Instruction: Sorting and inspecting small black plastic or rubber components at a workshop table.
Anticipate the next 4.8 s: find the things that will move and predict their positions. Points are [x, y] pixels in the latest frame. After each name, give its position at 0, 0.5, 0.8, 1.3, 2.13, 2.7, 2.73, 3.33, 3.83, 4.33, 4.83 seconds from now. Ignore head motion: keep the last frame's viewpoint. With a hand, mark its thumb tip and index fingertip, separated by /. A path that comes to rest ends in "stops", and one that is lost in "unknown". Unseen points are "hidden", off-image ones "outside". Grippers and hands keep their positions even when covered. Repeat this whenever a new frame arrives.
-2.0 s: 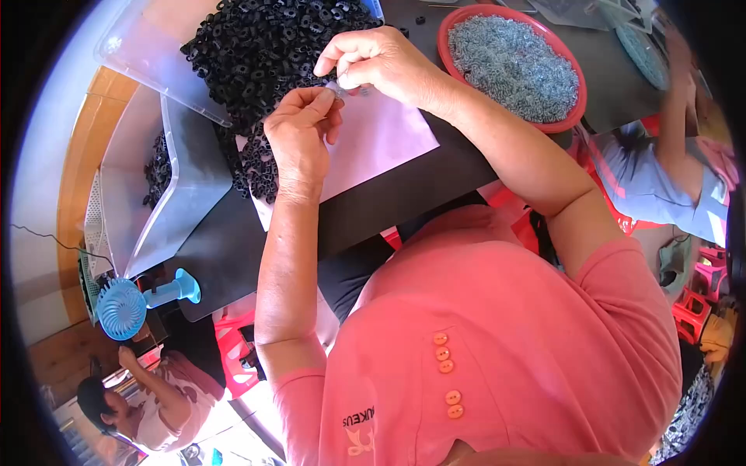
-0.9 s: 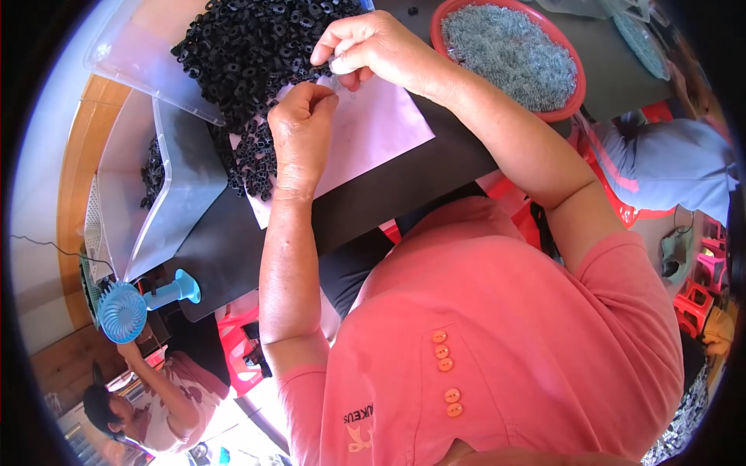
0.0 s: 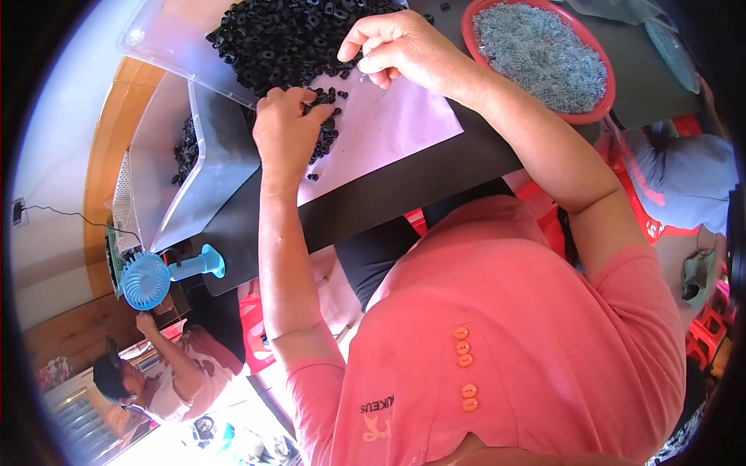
small black plastic part: hidden [337, 84] [342, 85] [348, 94] [348, 95] [328, 92] [323, 92] [294, 93] [295, 95] [314, 92] [329, 93]
left hand: [324, 108]/[311, 102] [332, 89]/[333, 84] [339, 90]/[339, 85] [353, 100]/[345, 95] [357, 100]/[349, 93] [332, 96]/[331, 92] [325, 95]/[324, 92] [297, 93]/[296, 93] [298, 97]/[296, 94] [311, 94]/[313, 88] [328, 96]/[328, 89]
right hand: [366, 61]/[349, 62] [356, 63]/[337, 60] [355, 68]/[338, 63] [353, 72]/[334, 66] [354, 77]/[336, 71] [341, 90]/[334, 88] [342, 87]/[335, 86] [354, 81]/[349, 78] [350, 97]/[341, 94] [338, 78]/[329, 77] [338, 82]/[328, 81]

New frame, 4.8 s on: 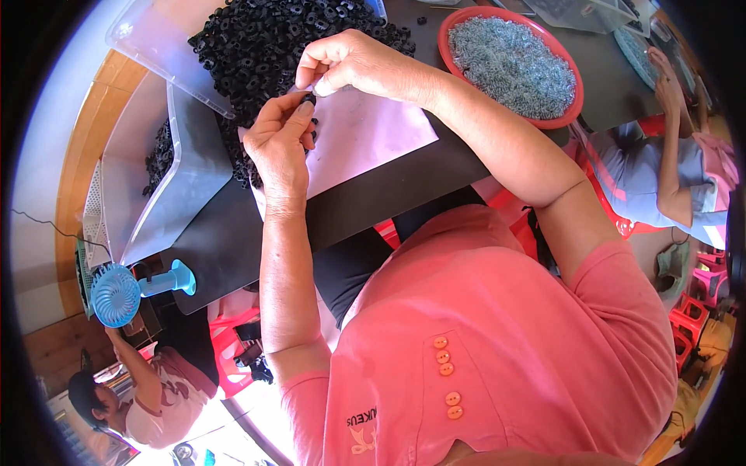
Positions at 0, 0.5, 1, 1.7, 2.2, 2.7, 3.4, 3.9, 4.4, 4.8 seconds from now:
left hand: [307, 102]/[307, 96] [287, 112]/[282, 103] [265, 107]/[269, 103] [272, 108]/[275, 105] [278, 119]/[276, 110] [307, 106]/[307, 100] [317, 104]/[315, 101] [317, 107]/[317, 104] [320, 104]/[320, 98] [320, 107]/[319, 104]
right hand: [318, 89]/[308, 87] [286, 109]/[279, 103] [269, 103]/[275, 101] [272, 101]/[280, 98] [280, 117]/[277, 108] [319, 83]/[300, 79] [328, 84]/[308, 85] [327, 89]/[306, 95] [329, 84]/[311, 82] [327, 93]/[308, 95]

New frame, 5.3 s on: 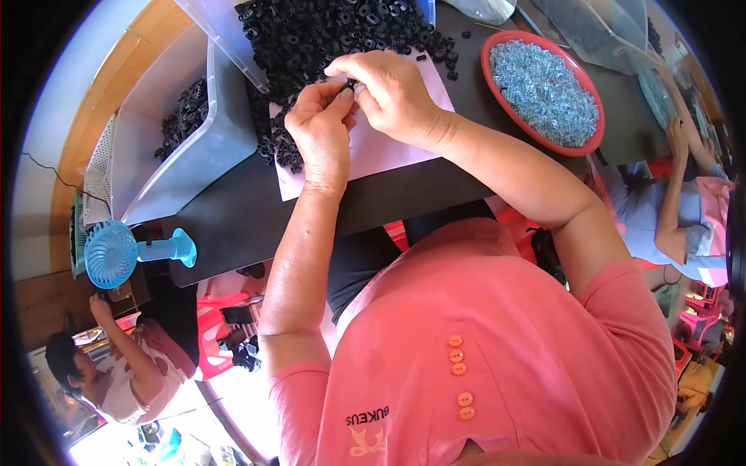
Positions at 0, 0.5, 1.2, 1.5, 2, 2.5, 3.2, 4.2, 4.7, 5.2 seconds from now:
left hand: [347, 92]/[348, 90] [338, 95]/[339, 91] [355, 74]/[355, 76] [335, 110]/[327, 108] [343, 122]/[337, 113] [338, 127]/[337, 120] [171, 98]/[164, 85] [372, 105]/[367, 102] [328, 58]/[341, 62] [346, 123]/[330, 116]
right hand: [352, 89]/[337, 76] [336, 110]/[323, 87] [358, 82]/[332, 62] [362, 87]/[337, 70] [351, 80]/[336, 77] [348, 75]/[335, 70] [365, 40]/[367, 34] [351, 26]/[351, 23] [350, 55]/[342, 53] [349, 68]/[350, 66]

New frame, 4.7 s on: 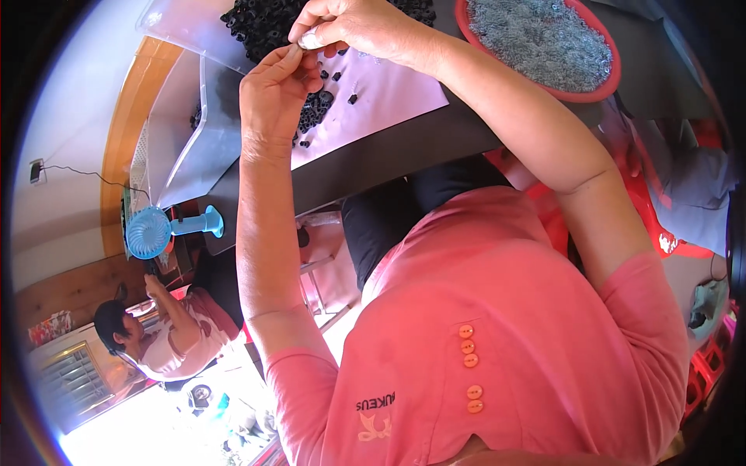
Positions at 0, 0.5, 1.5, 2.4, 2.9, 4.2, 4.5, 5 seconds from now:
small black plastic part: hidden hidden [316, 66] [299, 77] [289, 80] [299, 54] [323, 51] [324, 54]
left hand: [290, 47]/[305, 47] [334, 98]/[319, 94] [303, 71]/[313, 65] [290, 81]/[299, 77] [282, 83]/[288, 79] [292, 60]/[296, 56] [316, 54]/[320, 51] [319, 55]/[323, 54]
right hand: [301, 42]/[296, 41] [309, 52]/[312, 49] [314, 53]/[311, 53] [322, 62]/[317, 60] [336, 72]/[330, 70] [315, 66]/[306, 62] [325, 33]/[317, 32] [323, 42]/[315, 41]

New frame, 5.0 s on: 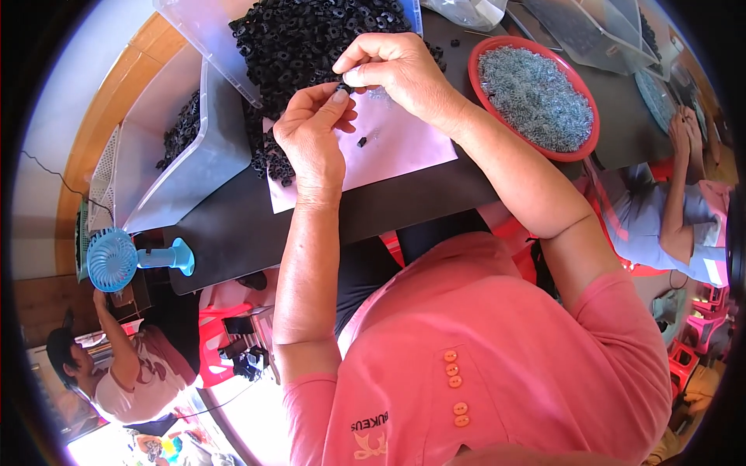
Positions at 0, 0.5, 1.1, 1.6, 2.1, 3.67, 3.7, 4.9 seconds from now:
left hand: [340, 89]/[342, 89] [340, 90]/[342, 90] [343, 94]/[345, 95] [351, 97]/[350, 101] [336, 95]/[340, 96] [363, 139]/[357, 129] [367, 137]/[361, 128] [318, 123]/[312, 112]
right hand: [349, 76]/[340, 73] [352, 79]/[342, 76] [356, 77]/[340, 75] [351, 98]/[344, 89] [357, 81]/[331, 65] [352, 48]/[355, 42] [353, 47]/[355, 42] [343, 59]/[346, 61]

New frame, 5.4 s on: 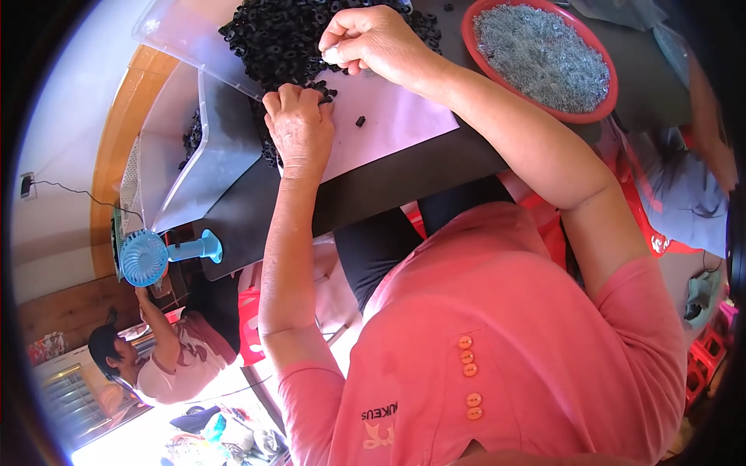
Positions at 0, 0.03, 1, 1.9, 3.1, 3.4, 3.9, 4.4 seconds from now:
small black plastic part: hidden hidden [320, 79] [328, 79] [305, 78] [300, 81] [301, 82] [324, 76]
left hand: [328, 107]/[319, 100] [327, 108]/[319, 100] [322, 79]/[318, 75] [332, 82]/[328, 79] [291, 81]/[300, 77] [289, 85]/[298, 78] [292, 84]/[300, 81] [317, 80]/[322, 76]
right hand: [333, 56]/[330, 56] [332, 56]/[330, 56] [329, 66]/[328, 65] [336, 69]/[330, 66] [320, 131]/[314, 125] [318, 131]/[307, 125] [322, 128]/[315, 124] [327, 54]/[323, 57]

